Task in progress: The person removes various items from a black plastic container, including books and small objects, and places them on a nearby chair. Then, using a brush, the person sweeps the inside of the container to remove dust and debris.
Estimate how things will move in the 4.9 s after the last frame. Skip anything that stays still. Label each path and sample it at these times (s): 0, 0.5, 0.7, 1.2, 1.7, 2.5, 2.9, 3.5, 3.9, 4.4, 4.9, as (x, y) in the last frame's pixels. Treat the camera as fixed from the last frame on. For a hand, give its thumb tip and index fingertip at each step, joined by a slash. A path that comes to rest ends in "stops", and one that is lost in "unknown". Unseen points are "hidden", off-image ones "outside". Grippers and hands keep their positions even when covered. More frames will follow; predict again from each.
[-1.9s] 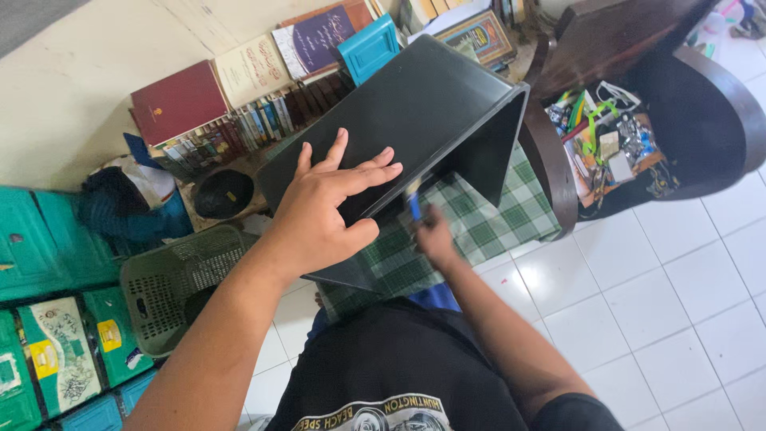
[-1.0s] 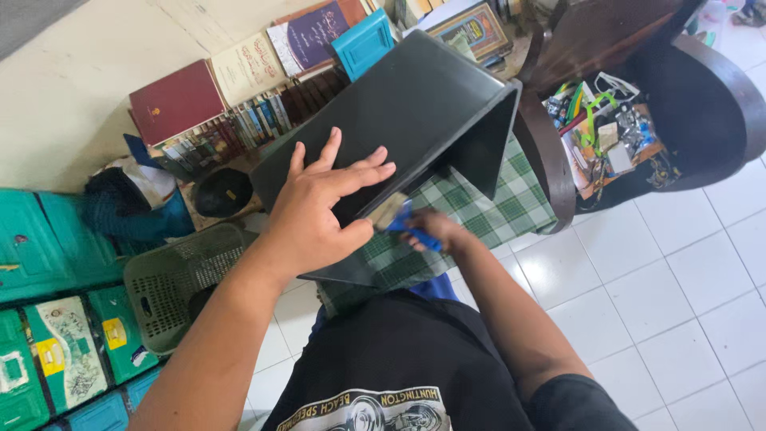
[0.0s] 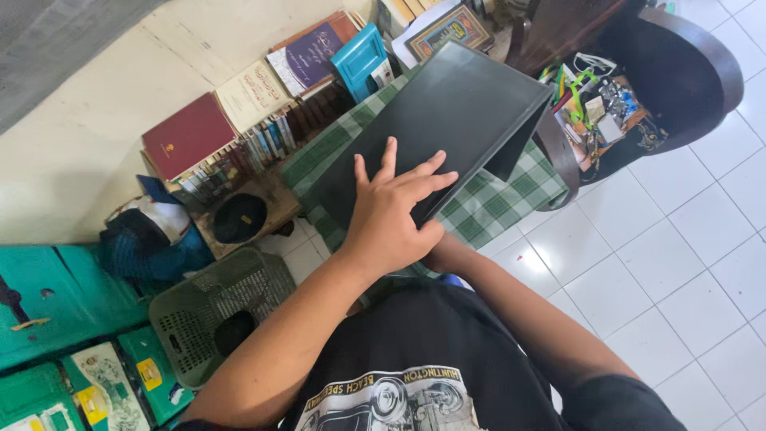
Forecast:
black plastic container: (433, 144) (436, 157) (433, 164) (463, 199) (423, 178) (418, 166) (441, 182) (395, 165) (407, 161) (447, 181) (424, 163)
blue-handled brush: (415, 236) (408, 257) (426, 254) (437, 244) (451, 231) (440, 251) (452, 217) (476, 144) (420, 253) (436, 221) (453, 189)
left hand: (430, 222)/(452, 179) (419, 230)/(445, 191) (410, 243)/(437, 204) (435, 272)/(461, 239) (421, 249)/(431, 209) (423, 243)/(431, 202) (432, 257)/(444, 220) (391, 231)/(397, 193) (407, 234)/(413, 184) (436, 260)/(452, 215) (409, 226)/(420, 177)
right hand: (408, 250)/(396, 237) (411, 260)/(406, 250) (437, 270)/(429, 246) (441, 245)/(436, 225) (455, 249)/(453, 227) (433, 257)/(425, 246) (460, 211)/(460, 194) (472, 172)/(475, 139) (407, 264)/(402, 253) (451, 215)/(461, 195) (449, 197)/(446, 181)

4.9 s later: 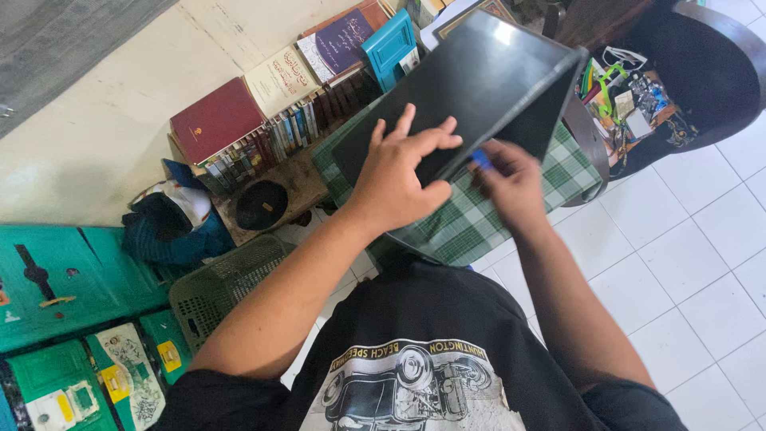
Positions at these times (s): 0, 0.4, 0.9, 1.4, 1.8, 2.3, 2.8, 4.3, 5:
black plastic container: (458, 120) (476, 124) (476, 124) (460, 127) (452, 127) (437, 120) (440, 120) (441, 111) (461, 101)
blue-handled brush: (480, 159) (472, 175) (462, 193) (519, 135) (420, 183) (389, 210) (405, 205) (416, 211) (464, 181)
left hand: (438, 184)/(453, 134) (469, 202)/(489, 164) (451, 194)/(475, 166) (423, 178)/(442, 163) (405, 177)/(424, 158) (395, 169)/(413, 149) (395, 173)/(413, 154) (387, 173)/(408, 148) (412, 183)/(438, 155)
right hand: (476, 166)/(474, 151) (439, 232)/(442, 213) (459, 199)/(461, 182) (508, 145)/(517, 121) (442, 202)/(432, 196) (422, 227)/(405, 202) (423, 222)/(412, 201) (441, 231)/(426, 215) (477, 196)/(473, 177)

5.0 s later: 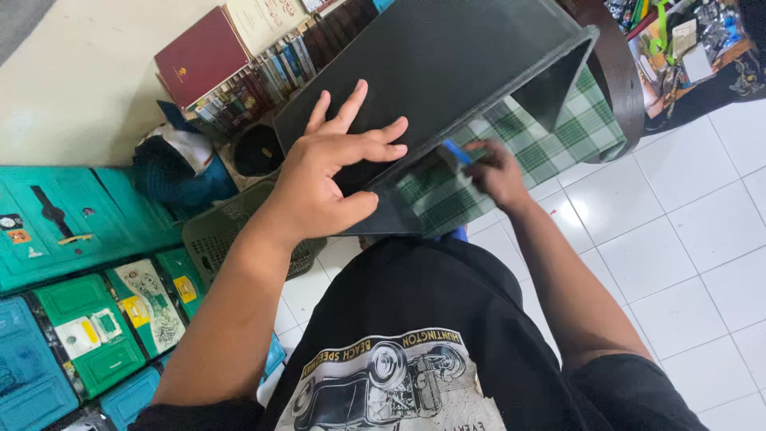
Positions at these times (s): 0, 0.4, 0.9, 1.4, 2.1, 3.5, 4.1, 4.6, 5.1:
black plastic container: (425, 90) (425, 77) (413, 89) (403, 80) (369, 92) (390, 126) (428, 105) (432, 106) (441, 97)
blue-handled brush: (457, 153) (423, 177) (449, 151) (465, 122) (398, 193) (502, 130) (429, 178) hidden hidden
left hand: (365, 192)/(395, 160) (379, 188)/(403, 163) (378, 185)/(399, 155) (373, 181)/(394, 146) (320, 174)/(341, 128) (288, 192)/(258, 150) (351, 178)/(340, 132) (383, 155)/(365, 101) (387, 144)/(370, 87)
right hand: (471, 172)/(469, 149) (444, 196)/(434, 180) (463, 173)/(460, 155) (464, 142)/(473, 125) (409, 216)/(404, 205) (497, 142)/(516, 123) (429, 192)/(423, 169) (366, 175)/(365, 153) (421, 113)/(433, 88)

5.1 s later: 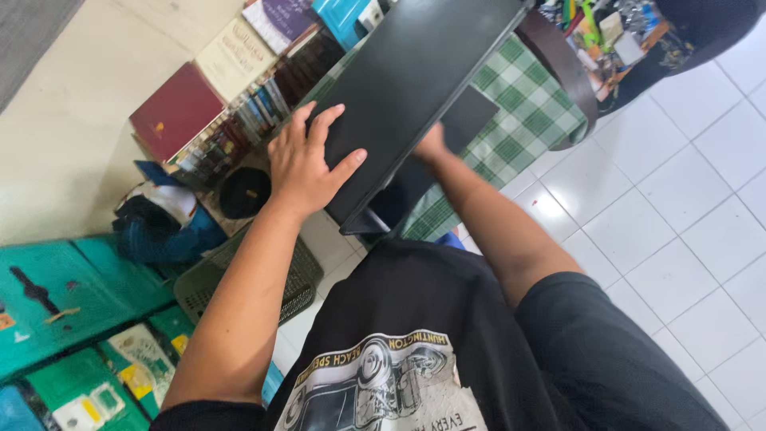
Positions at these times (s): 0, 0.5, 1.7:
left hand: (361, 153)/(337, 103) (359, 151)/(334, 104) (369, 161)/(348, 115)
right hand: (392, 122)/(400, 98) (383, 151)/(380, 141) (365, 192)/(352, 171)

